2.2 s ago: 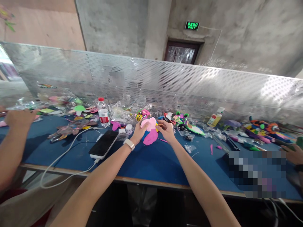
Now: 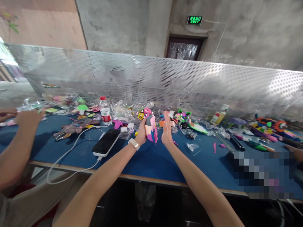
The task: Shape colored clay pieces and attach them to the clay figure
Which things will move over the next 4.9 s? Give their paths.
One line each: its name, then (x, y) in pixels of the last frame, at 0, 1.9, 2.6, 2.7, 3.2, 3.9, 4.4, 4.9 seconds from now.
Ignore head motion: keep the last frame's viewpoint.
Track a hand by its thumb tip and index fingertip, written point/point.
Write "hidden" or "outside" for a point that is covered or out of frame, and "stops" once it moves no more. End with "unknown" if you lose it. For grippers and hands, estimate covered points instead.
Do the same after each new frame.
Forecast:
pink, blue and gray clay figure: hidden (138, 123) (152, 137) (151, 136) (154, 142) stops
yellow clay lump in plastic wrap: (136, 134) hidden hidden hidden (160, 122) (151, 122) (149, 125) (150, 126)
right hand: (166, 122)/(163, 111) (145, 135)/(147, 136) (160, 127)/(160, 127) (160, 126)/(160, 127) (163, 121)/(164, 119) (158, 123)/(155, 120) (155, 127)/(154, 125) (153, 130)/(153, 127)

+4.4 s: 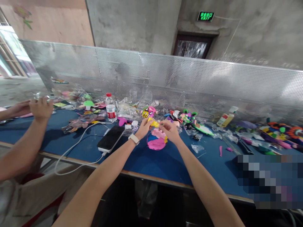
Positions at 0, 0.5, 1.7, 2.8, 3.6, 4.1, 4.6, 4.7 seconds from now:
pink, blue and gray clay figure: (157, 140) (157, 140) (157, 140) (157, 128) (155, 125) stops
yellow clay lump in plastic wrap: (153, 123) (154, 124) (145, 123) hidden hidden hidden hidden hidden
small yellow clay piece: hidden hidden (179, 122) hidden (170, 122) (165, 121) (163, 120) (163, 120)
right hand: (159, 125)/(158, 124) (157, 129)/(157, 126) (176, 119)/(175, 120) (174, 118)/(171, 120) (169, 121)/(165, 120) (165, 121)/(164, 120) stops

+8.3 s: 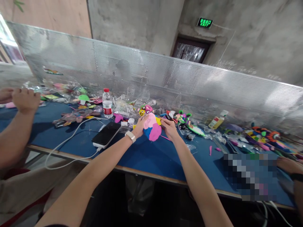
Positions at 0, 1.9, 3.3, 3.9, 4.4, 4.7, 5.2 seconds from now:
pink, blue and gray clay figure: (152, 127) (151, 127) (152, 124) (151, 151) (154, 138) (155, 140) (153, 144)
right hand: (160, 121)/(158, 119) (158, 122)/(155, 118) (150, 130)/(154, 116) (144, 149)/(139, 138) (149, 148)/(146, 129) (148, 146)/(146, 132) (149, 145)/(147, 134)

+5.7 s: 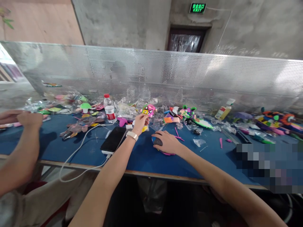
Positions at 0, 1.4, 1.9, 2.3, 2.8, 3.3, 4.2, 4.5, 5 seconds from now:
pink, blue and gray clay figure: (162, 144) (172, 126) (165, 145) (165, 142) stops
yellow clay lump in plastic wrap: (145, 129) hidden hidden hidden hidden (162, 123) (161, 120) (162, 120) (164, 118)
left hand: (148, 115)/(148, 118) (155, 120)/(157, 117) (149, 126)/(149, 125) (149, 132)/(149, 127) (147, 127)/(151, 121) (164, 121)/(160, 110) (164, 121)/(162, 124) (164, 122)/(162, 125) (165, 124)/(162, 124)
right hand: (153, 145)/(151, 136) (168, 119)/(166, 111) (154, 142)/(154, 134) (154, 134)/(158, 126) (164, 128)/(161, 127) (160, 129)/(161, 127) (163, 124)/(162, 124) (163, 123)/(163, 126) (165, 121)/(166, 126)

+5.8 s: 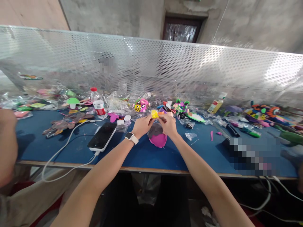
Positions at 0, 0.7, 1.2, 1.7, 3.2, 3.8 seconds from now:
left hand: (155, 120)/(152, 120) (155, 119)/(152, 119) (154, 118)/(155, 113) (153, 117)/(154, 114) (155, 119)/(157, 118) (153, 117)/(153, 116)

